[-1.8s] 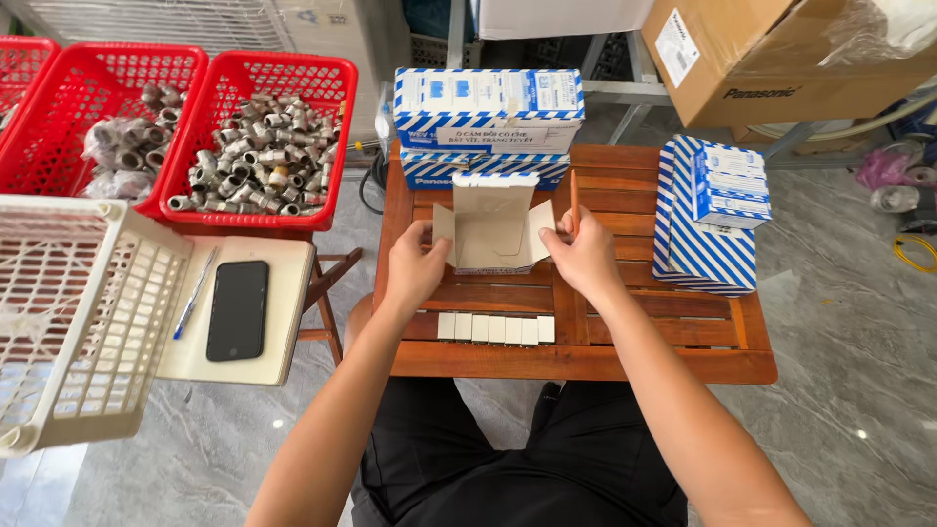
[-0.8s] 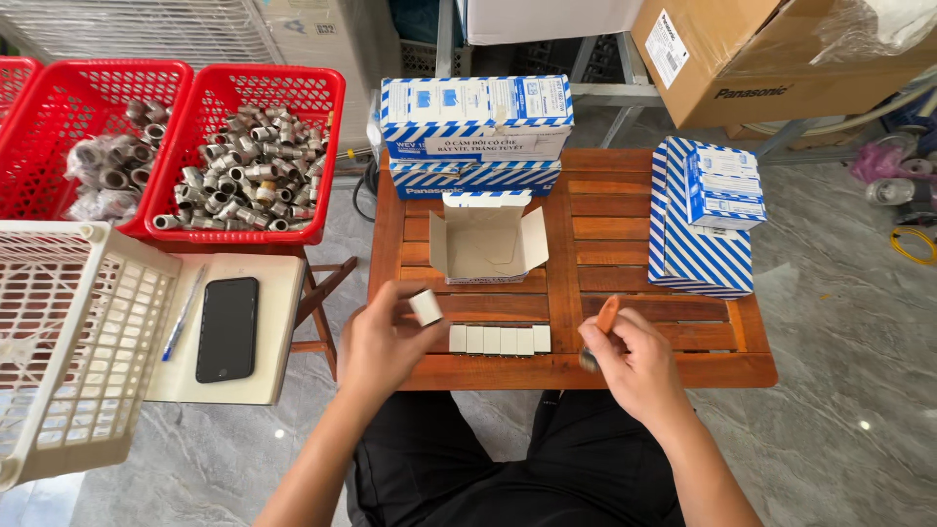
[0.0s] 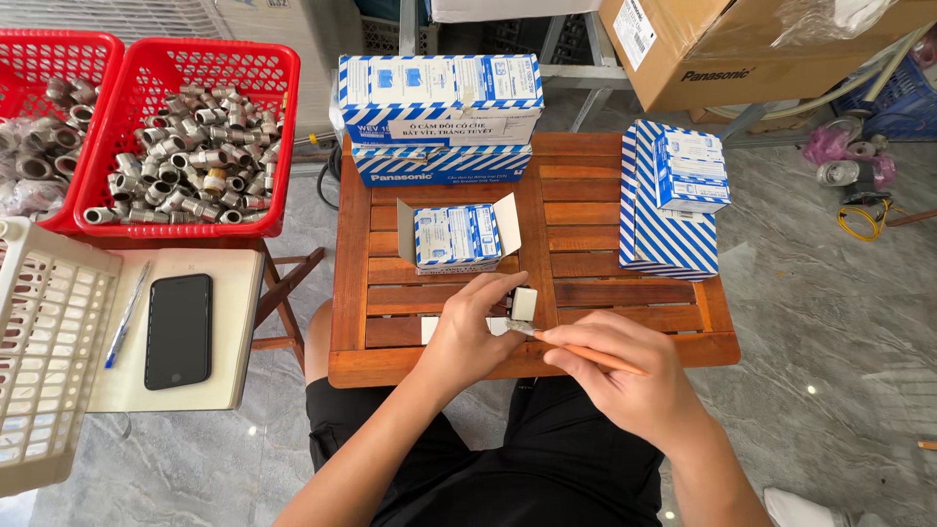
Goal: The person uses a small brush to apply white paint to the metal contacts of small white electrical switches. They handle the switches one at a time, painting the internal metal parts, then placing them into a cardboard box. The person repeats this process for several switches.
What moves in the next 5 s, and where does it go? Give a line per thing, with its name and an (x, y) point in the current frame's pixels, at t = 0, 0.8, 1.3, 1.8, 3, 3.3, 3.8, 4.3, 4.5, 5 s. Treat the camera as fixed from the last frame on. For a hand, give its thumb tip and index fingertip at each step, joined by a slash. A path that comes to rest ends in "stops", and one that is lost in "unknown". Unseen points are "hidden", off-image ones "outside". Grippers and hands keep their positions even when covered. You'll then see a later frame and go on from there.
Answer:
small brush with orange handle: (574, 347) (573, 340) (571, 344) (581, 329) (608, 320) (572, 346) (628, 324) (609, 325) (580, 341) (581, 335)
right hand: (551, 349)/(546, 333) (546, 328)/(539, 323) (548, 333)/(539, 328) (548, 308)/(551, 313) (571, 305)/(572, 311) (537, 327)/(538, 332) (597, 303)/(593, 313) (583, 318)/(591, 305) (548, 344)/(553, 332) (550, 348)/(546, 332)

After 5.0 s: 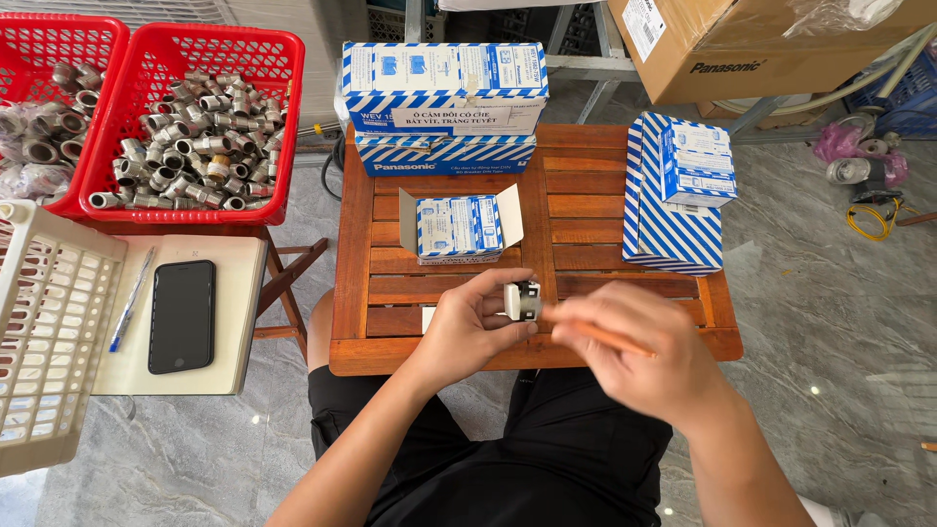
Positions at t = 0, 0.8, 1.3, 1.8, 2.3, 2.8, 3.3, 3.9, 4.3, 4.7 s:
small brush with orange handle: (583, 326) (597, 337) (609, 297) (617, 306) (621, 319) (571, 321) (565, 317) (568, 324) (555, 329) (561, 319)
small white electrical switch: (521, 300) (519, 295) (518, 293) (513, 289) (498, 284) (505, 309) (501, 306) (496, 303) stops
left hand: (530, 330)/(532, 277) (537, 327)/(528, 274) (536, 319)/(524, 272) (529, 316)/(519, 269) (511, 305)/(512, 260) (495, 285)/(513, 285) (494, 283)/(512, 283) (486, 278)/(502, 278) stops
right hand: (551, 339)/(548, 324) (561, 337)/(564, 348) (571, 290)/(570, 295) (582, 292)/(583, 299) (588, 309)/(591, 308) (534, 318)/(532, 316) (537, 311)/(530, 311) (531, 317)/(530, 312) (512, 322)/(515, 322) (523, 313)/(527, 315)

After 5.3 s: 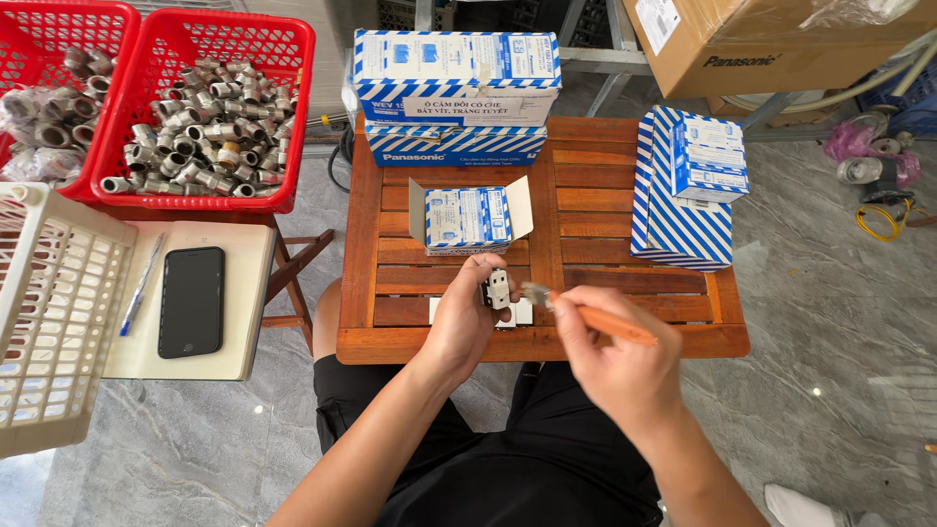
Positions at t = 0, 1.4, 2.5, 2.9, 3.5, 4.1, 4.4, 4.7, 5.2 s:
small brush with orange handle: (589, 315) (560, 324) (560, 332) (556, 331) (582, 324) (638, 321) (646, 321) (664, 314) (641, 314)
small white electrical switch: (496, 288) (506, 300) (511, 294) (506, 290) (495, 288) (509, 285) (514, 287) (531, 293) (531, 298)
left hand: (486, 267)/(497, 266) (486, 262)/(515, 275) (487, 267)/(514, 263) (479, 266)/(510, 256) (464, 252)/(499, 253) (501, 282)/(512, 262) (508, 295)/(521, 252) (539, 311)/(528, 248) (546, 315)/(536, 275)
right hand: (559, 299)/(561, 300) (526, 324)/(517, 324) (527, 309)/(529, 308) (522, 307)/(523, 312) (544, 319)/(539, 319) (606, 306)/(604, 302) (615, 305)/(610, 302) (633, 298)/(632, 291) (609, 293)/(608, 297)

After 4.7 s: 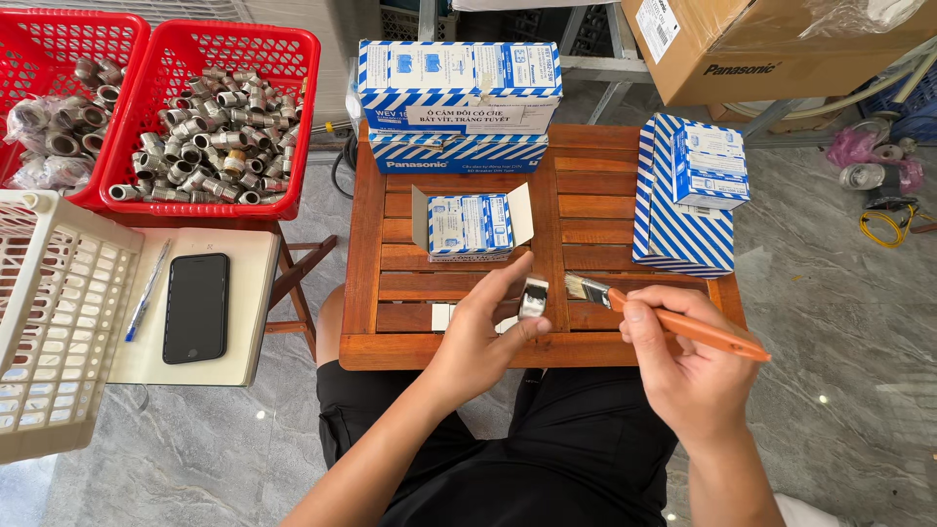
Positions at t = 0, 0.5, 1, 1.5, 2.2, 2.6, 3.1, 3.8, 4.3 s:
small brush with orange handle: (665, 319) (642, 320) (609, 323) (624, 317) (625, 314) (609, 323) (595, 343) (674, 341) (675, 326)
small white electrical switch: (533, 299) (532, 303) (538, 306) (535, 304) (534, 303) (532, 305) (528, 299) (538, 303) (549, 318)
left hand: (541, 316)/(530, 254) (548, 320)/(538, 281) (546, 320)/(553, 277) (550, 321)/(550, 273) (548, 320)/(544, 275) (550, 323)/(543, 277) (533, 320)/(538, 273) (544, 326)/(535, 281) (540, 340)/(562, 292)
right hand: (634, 303)/(633, 297) (610, 298)/(609, 302) (583, 338)/(567, 339) (596, 312)/(589, 300) (586, 304)/(589, 304) (583, 302)/(587, 297) (565, 329)/(565, 326) (642, 322)/(639, 321) (620, 331)/(618, 323)

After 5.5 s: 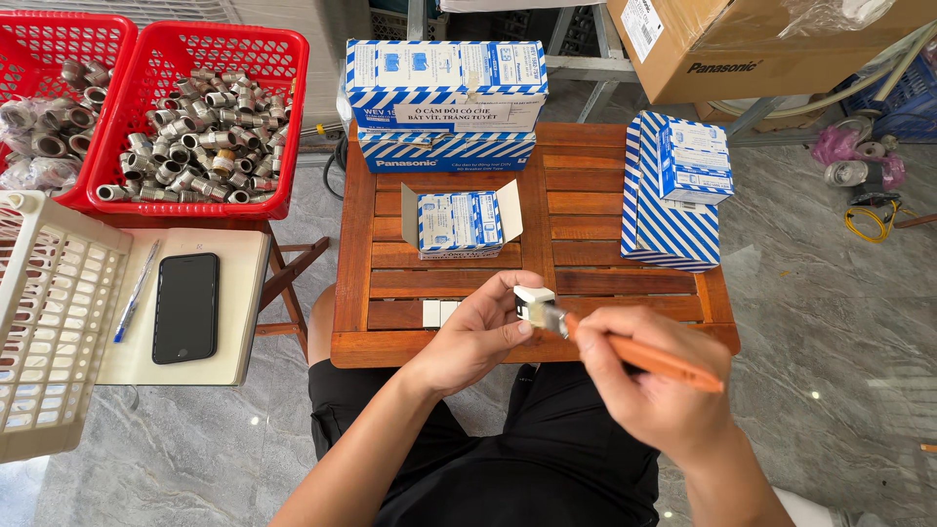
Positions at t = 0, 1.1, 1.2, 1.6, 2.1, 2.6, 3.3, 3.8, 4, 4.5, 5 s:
small brush with orange handle: (621, 347) (647, 313) (622, 297) (586, 298) (567, 287) (567, 297) (535, 282) (444, 198) (445, 203) (438, 222) (441, 221)
small white electrical switch: (533, 305) (524, 289) (522, 287) (525, 295) (513, 294) (520, 305) (499, 294) (436, 214) (432, 217) (429, 238) (429, 230)
left hand: (531, 325)/(538, 284) (533, 311)/(520, 267) (527, 306)/(516, 274) (519, 307)/(520, 286) (497, 309)/(507, 292) (456, 282)/(448, 223) (416, 193)/(427, 182) (416, 174)/(416, 181) (416, 180)/(412, 180) (420, 206)/(428, 195) (428, 189)/(427, 183)
right hand: (584, 331)/(584, 332) (631, 293)/(623, 330) (599, 291)/(593, 318) (520, 310)/(578, 328) (505, 315)/(558, 316) (521, 327)/(565, 322) (504, 319)/(543, 305) (447, 233)/(458, 214) (440, 238)/(453, 222) (443, 260)/(454, 244) (441, 250)/(453, 239)

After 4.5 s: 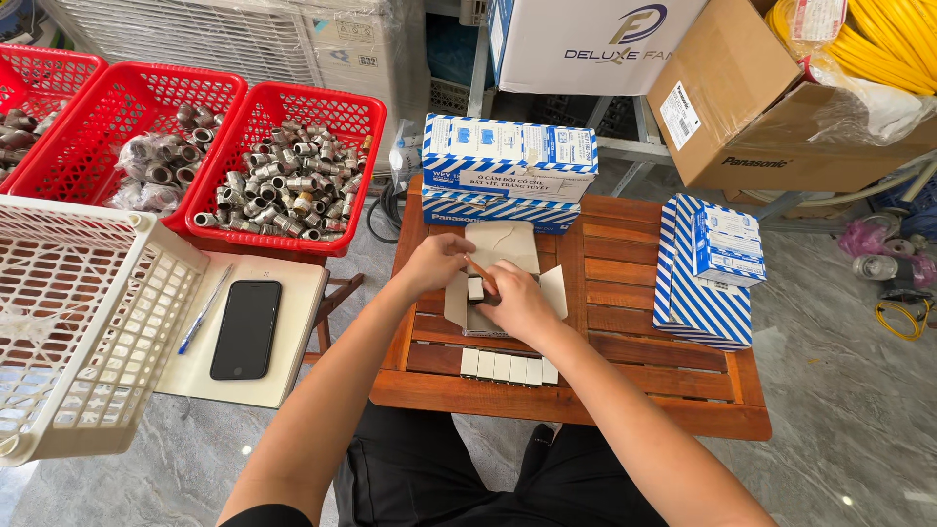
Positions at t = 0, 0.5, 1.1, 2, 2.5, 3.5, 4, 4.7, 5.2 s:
small brush with orange handle: (485, 274) (487, 273) (614, 279) (619, 396) (602, 393) (582, 396) (581, 398) (616, 400) (647, 407)
small white electrical switch: (470, 362) (470, 362) (470, 362) (470, 362) (468, 362) (467, 369) (463, 372) (514, 384) (532, 389)
left hand: (466, 256)/(474, 248) (479, 243)/(476, 237) (447, 266)/(434, 258) (465, 364)/(458, 359) (472, 384)/(472, 347) (469, 392)/(463, 360) (455, 385)/(467, 359) (522, 406)/(525, 362) (534, 411)/(540, 363)
right hand: (485, 309)/(498, 296) (483, 300)/(497, 292) (547, 275)/(553, 283) (589, 387)/(595, 423) (584, 389)/(585, 416) (564, 395)/(571, 426) (561, 397)/(571, 427) (618, 387)/(591, 403) (608, 406)/(602, 399)

